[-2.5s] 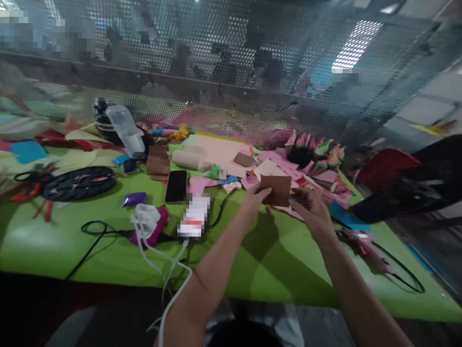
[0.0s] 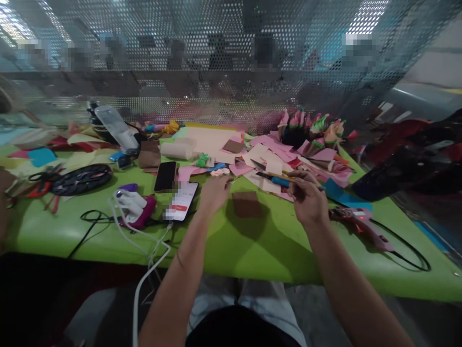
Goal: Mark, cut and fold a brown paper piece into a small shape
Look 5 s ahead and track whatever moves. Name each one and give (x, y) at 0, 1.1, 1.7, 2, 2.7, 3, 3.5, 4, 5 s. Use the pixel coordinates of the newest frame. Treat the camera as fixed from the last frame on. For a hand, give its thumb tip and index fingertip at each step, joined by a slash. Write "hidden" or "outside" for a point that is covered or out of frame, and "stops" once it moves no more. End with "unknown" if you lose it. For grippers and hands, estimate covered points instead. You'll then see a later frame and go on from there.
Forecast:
yellow pencil: (289, 179) (281, 199) (280, 197) (281, 198) (279, 199) stops
left hand: (229, 186)/(234, 182) (253, 232)/(254, 218) (252, 233)/(254, 220) (254, 233)/(254, 220) (249, 209)/(249, 206) (254, 206)/(254, 205) (250, 206)/(251, 206) stops
right hand: (295, 183)/(291, 177) (264, 198)/(263, 198) (263, 196)/(270, 199) (264, 196)/(270, 200) (271, 194)/(274, 198) (271, 194)/(273, 198) (270, 195)/(272, 200) (277, 192)/(268, 199) (269, 199)/(264, 200)

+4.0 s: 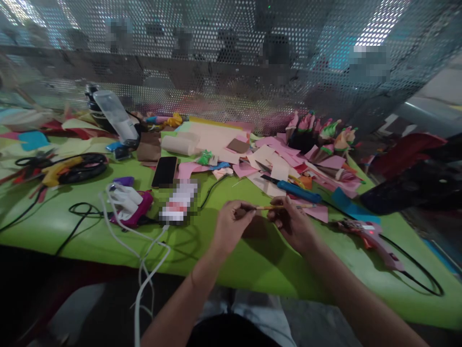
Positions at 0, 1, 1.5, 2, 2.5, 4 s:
yellow pencil: (284, 207) (285, 209) (290, 203) (297, 205) (298, 209) (286, 203)
left hand: (253, 211)/(255, 211) (251, 210)/(254, 211) (246, 212)/(250, 217) (277, 240)/(275, 244) (265, 213)/(266, 216) (245, 237)/(253, 226)
right hand: (285, 198)/(274, 204) (276, 205)/(270, 205) (283, 200)/(276, 201) (285, 206)/(285, 202) (280, 208)/(281, 210) (267, 200)/(271, 205)

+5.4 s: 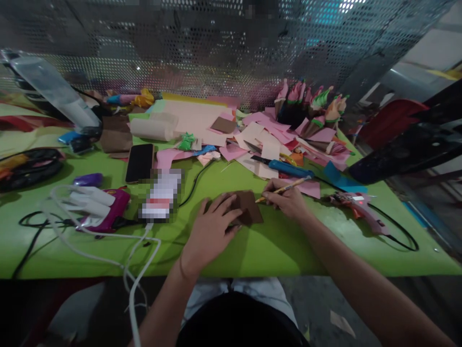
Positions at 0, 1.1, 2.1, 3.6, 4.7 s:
right hand: (262, 195)/(267, 197) (266, 186)/(269, 186) (258, 192)/(264, 194) (257, 189)/(263, 190) (258, 186)/(264, 187)

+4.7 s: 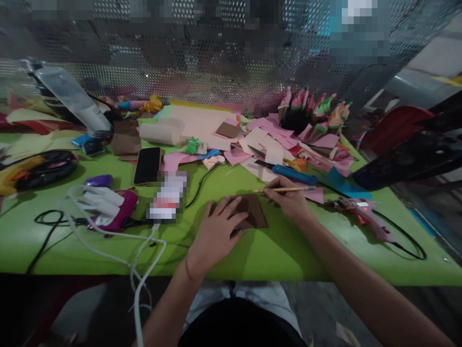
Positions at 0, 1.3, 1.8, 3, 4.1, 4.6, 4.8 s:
yellow pencil: (282, 189) (282, 205) (283, 191) (278, 192) (282, 195) (277, 192) (276, 193)
left hand: (242, 229)/(248, 215) (242, 228)/(247, 214) (242, 229)/(244, 217) (243, 229)/(244, 217) (237, 221)/(243, 216) stops
right hand: (262, 189)/(268, 191) (264, 213)/(270, 213) (260, 193)/(268, 195) (257, 193)/(264, 196) (259, 197)/(266, 198) (256, 193)/(262, 195) (255, 194)/(261, 196)

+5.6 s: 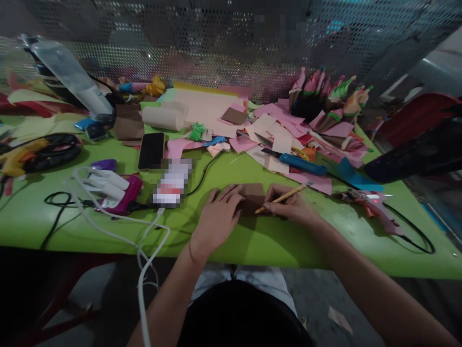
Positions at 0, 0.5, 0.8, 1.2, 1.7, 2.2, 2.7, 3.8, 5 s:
yellow pencil: (283, 198) (291, 179) (281, 182) (280, 183) (280, 189) (280, 197) (281, 187) (278, 187) (275, 184)
right hand: (261, 206)/(268, 206) (265, 182)/(271, 181) (262, 181)/(266, 182) (261, 182)/(267, 183) (261, 190)/(267, 191) (262, 204)/(267, 204) (262, 186)/(269, 186) (259, 187)/(266, 190) (257, 183)/(262, 184)

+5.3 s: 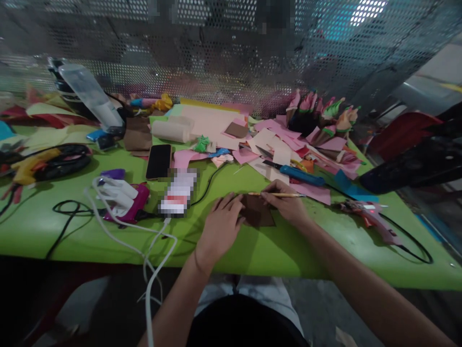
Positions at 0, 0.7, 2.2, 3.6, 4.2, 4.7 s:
yellow pencil: (277, 195) (279, 204) (274, 193) (277, 203) (278, 210) (273, 194)
right hand: (260, 194)/(265, 195) (260, 205)/(268, 207) (256, 191)/(263, 194) (258, 204)/(265, 206) (257, 215)/(265, 216) (256, 193)/(262, 194)

